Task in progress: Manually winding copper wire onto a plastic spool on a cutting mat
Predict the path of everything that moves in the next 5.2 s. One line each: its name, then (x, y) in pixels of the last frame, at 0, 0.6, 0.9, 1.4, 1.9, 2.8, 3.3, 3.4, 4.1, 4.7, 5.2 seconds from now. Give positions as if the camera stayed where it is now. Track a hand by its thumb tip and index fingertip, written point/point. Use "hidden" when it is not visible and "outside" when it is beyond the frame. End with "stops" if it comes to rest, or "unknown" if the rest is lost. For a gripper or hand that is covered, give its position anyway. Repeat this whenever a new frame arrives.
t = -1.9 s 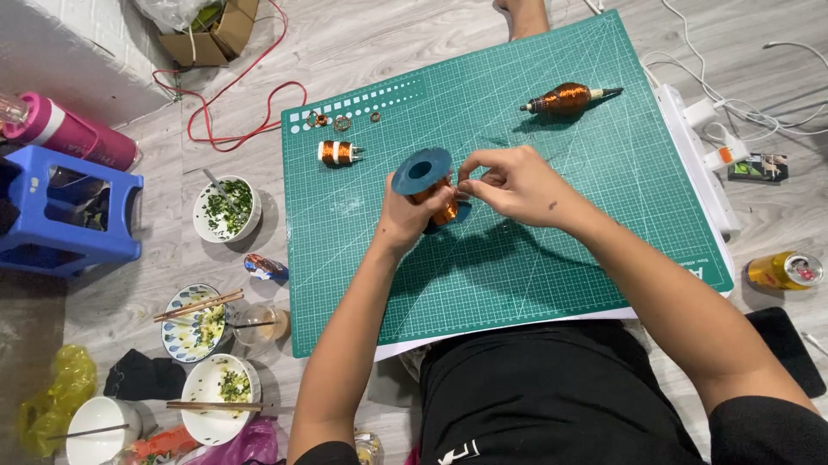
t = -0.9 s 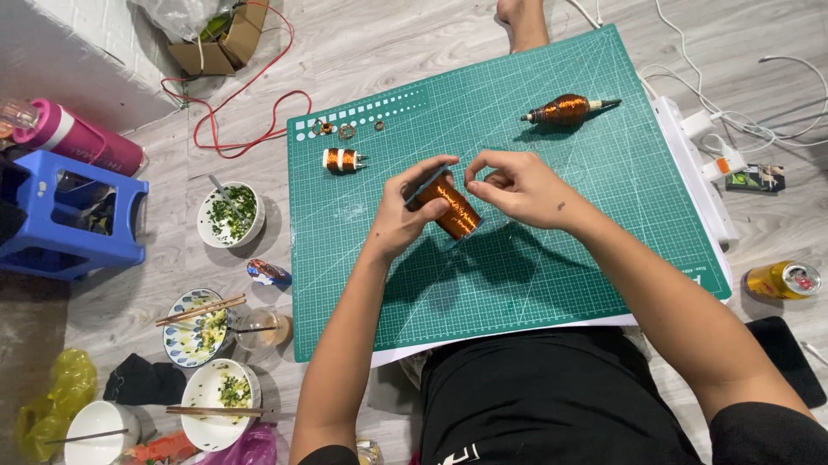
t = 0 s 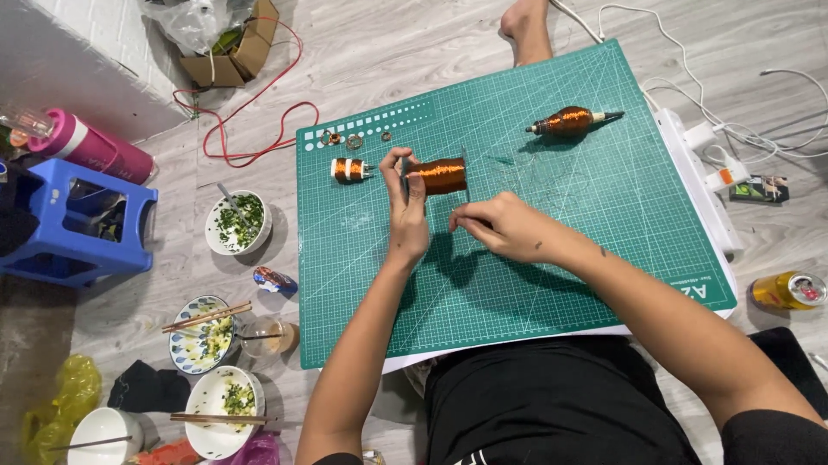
blue plastic spool of copper wire: (437, 177) (455, 221) (437, 206) (440, 174) (448, 200) (449, 195) (445, 195) (447, 195) (450, 190) (423, 192) (422, 191)
left hand: (410, 173)/(413, 153) (452, 201)/(470, 183) (410, 178)/(439, 172) (444, 172)/(418, 163) (467, 205)/(450, 167) (458, 200)/(460, 182) (475, 209)/(462, 191) (476, 206)/(465, 192) (469, 200)/(467, 188) (442, 185)/(437, 177) (433, 182)/(432, 173)
right hand: (465, 219)/(458, 230) (480, 194)/(476, 206) (479, 203)/(477, 223) (476, 213)/(479, 232) (487, 198)/(485, 204) (485, 193)/(479, 198) (483, 197)/(470, 203) (481, 196)/(470, 200) (479, 196)/(476, 191) (480, 203)/(470, 186) (476, 214)/(463, 191)

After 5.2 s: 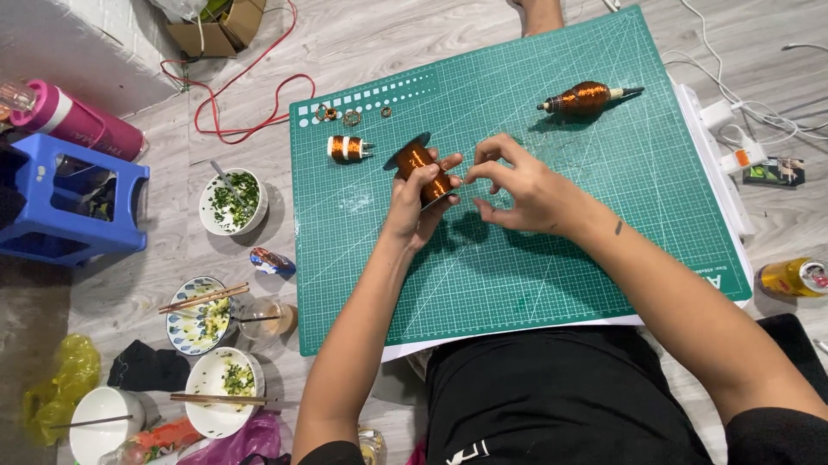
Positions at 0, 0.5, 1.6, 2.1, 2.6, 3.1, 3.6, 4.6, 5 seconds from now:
blue plastic spool of copper wire: (422, 173) (436, 184) (441, 181) (445, 184) (422, 191) (350, 195) (396, 207) (453, 191) (457, 192)
left hand: (434, 164)/(433, 153) (452, 179)/(450, 164) (462, 181)/(457, 166) (468, 187)/(462, 172) (441, 195)/(442, 180) (361, 215)/(375, 190) (404, 233)/(419, 202) (468, 183)/(475, 174) (463, 179)/(473, 150)
right hand: (480, 198)/(466, 174) (510, 138)/(503, 182) (520, 153)/(487, 111) (536, 131)/(484, 123) (495, 219)/(526, 231) (568, 229)/(612, 259) (577, 251)/(583, 155) (494, 173)/(492, 175) (495, 170)/(485, 171)

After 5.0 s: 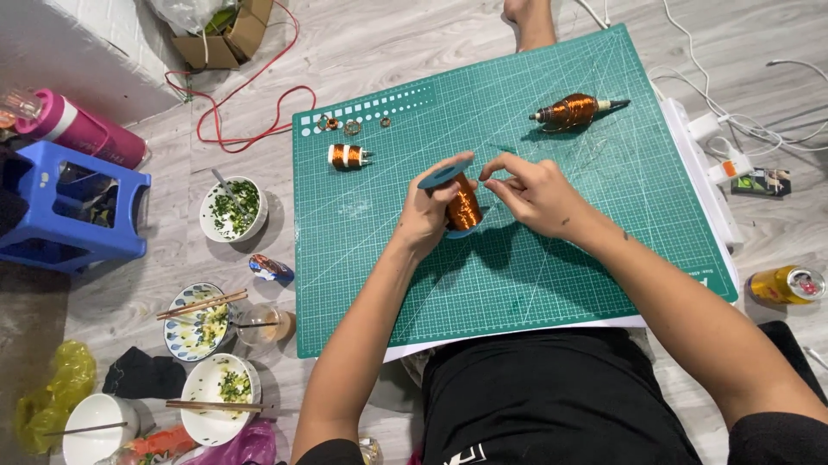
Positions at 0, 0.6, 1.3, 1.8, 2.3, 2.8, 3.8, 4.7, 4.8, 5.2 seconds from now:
blue plastic spool of copper wire: (457, 199) (477, 206) (481, 214) (467, 192) (440, 183) (431, 195) (458, 224) (429, 183) (425, 168) (450, 211)
left hand: (462, 186)/(472, 160) (458, 186)/(482, 169) (473, 204)/(477, 185) (464, 181)/(455, 164) (411, 167)/(419, 155) (402, 174)/(413, 158) (449, 203)/(452, 189) (404, 167)/(411, 152) (403, 156)/(402, 145) (451, 193)/(451, 174)
right hand: (492, 178)/(483, 179) (501, 177)/(487, 175) (509, 201)/(504, 209) (502, 229)/(499, 238) (487, 223)/(473, 233) (487, 205)/(478, 221) (483, 172)/(468, 182) (477, 213)/(471, 228) (472, 223)/(464, 237) (488, 190)/(484, 208)

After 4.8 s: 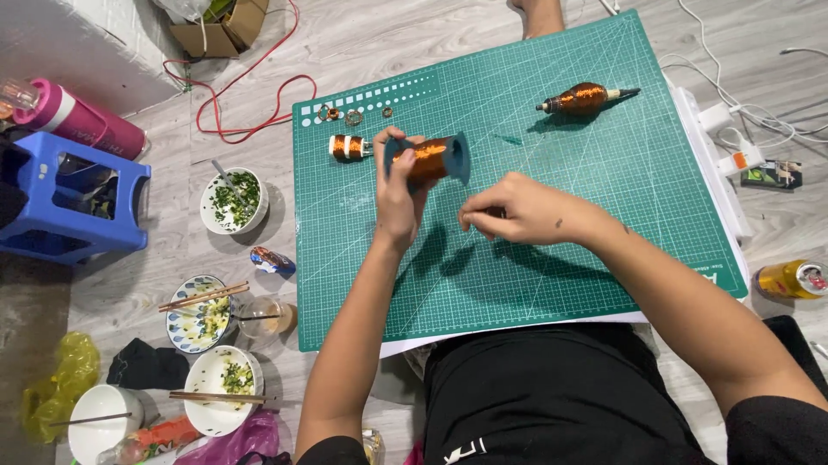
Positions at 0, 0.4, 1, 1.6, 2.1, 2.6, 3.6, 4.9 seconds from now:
blue plastic spool of copper wire: (428, 159) (454, 203) (434, 155) (439, 174) (447, 180) (437, 155) (464, 169) (452, 185)
left hand: (405, 146)/(404, 135) (455, 184)/(455, 164) (437, 151)/(406, 128) (402, 147)/(433, 132) (464, 175)/(449, 141) (434, 152)/(413, 136) (493, 184)/(467, 153) (474, 193)/(474, 181)
right hand: (476, 215)/(467, 230) (493, 182)/(488, 200) (470, 202)/(478, 219) (479, 184)/(473, 198) (489, 177)/(487, 188) (474, 198)/(474, 210) (497, 178)/(498, 182) (549, 101)/(525, 111)

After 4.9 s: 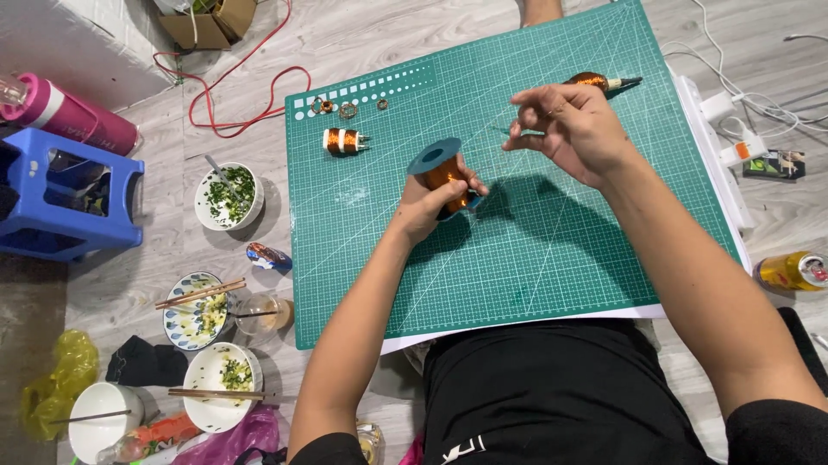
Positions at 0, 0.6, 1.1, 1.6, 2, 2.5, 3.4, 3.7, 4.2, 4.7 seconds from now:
blue plastic spool of copper wire: (445, 177) (452, 177) (449, 173) (440, 171) (444, 172) (448, 172) (443, 169) (439, 167) (438, 166) (430, 163)
left hand: (467, 186)/(467, 173) (475, 187)/(472, 174) (475, 182)/(470, 168) (462, 171)/(460, 159) (469, 174)/(466, 166) (472, 176)/(470, 163) (469, 173)/(466, 163) (462, 165)/(458, 157) (461, 166)/(456, 155) (454, 157)/(445, 150)
right hand: (543, 88)/(518, 100) (537, 95)/(524, 104) (528, 114)/(511, 115) (499, 159)/(483, 123) (498, 148)/(487, 121) (496, 142)/(483, 122) (503, 146)/(491, 139) (502, 151)/(489, 120) (490, 145)/(484, 111) (487, 145)/(492, 137)

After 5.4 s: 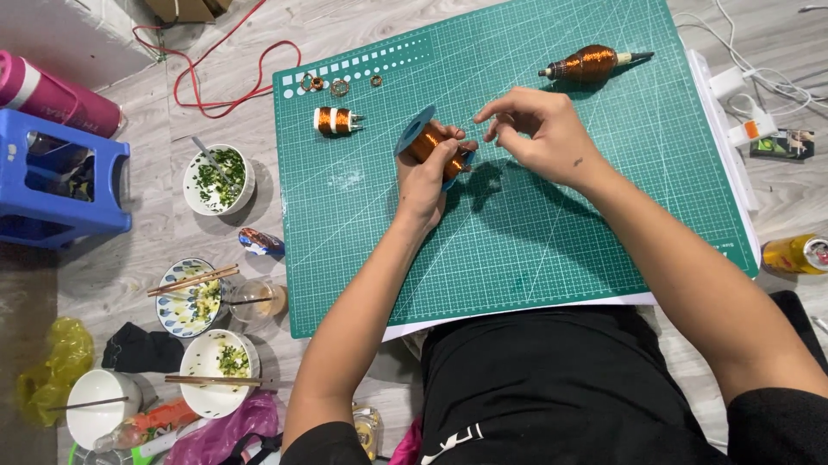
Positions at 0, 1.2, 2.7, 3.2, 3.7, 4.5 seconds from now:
blue plastic spool of copper wire: (433, 146) (434, 147) (449, 155) (460, 157) (460, 157) (446, 147)
left hand: (455, 138)/(446, 132) (452, 140)/(448, 128) (479, 160)/(471, 143) (488, 164)/(482, 142) (488, 166)/(484, 142) (477, 153)/(472, 142)
right hand: (503, 126)/(478, 118) (483, 153)/(485, 147) (519, 126)/(489, 102) (542, 117)/(537, 113) (599, 55)/(560, 68) (592, 46)/outside

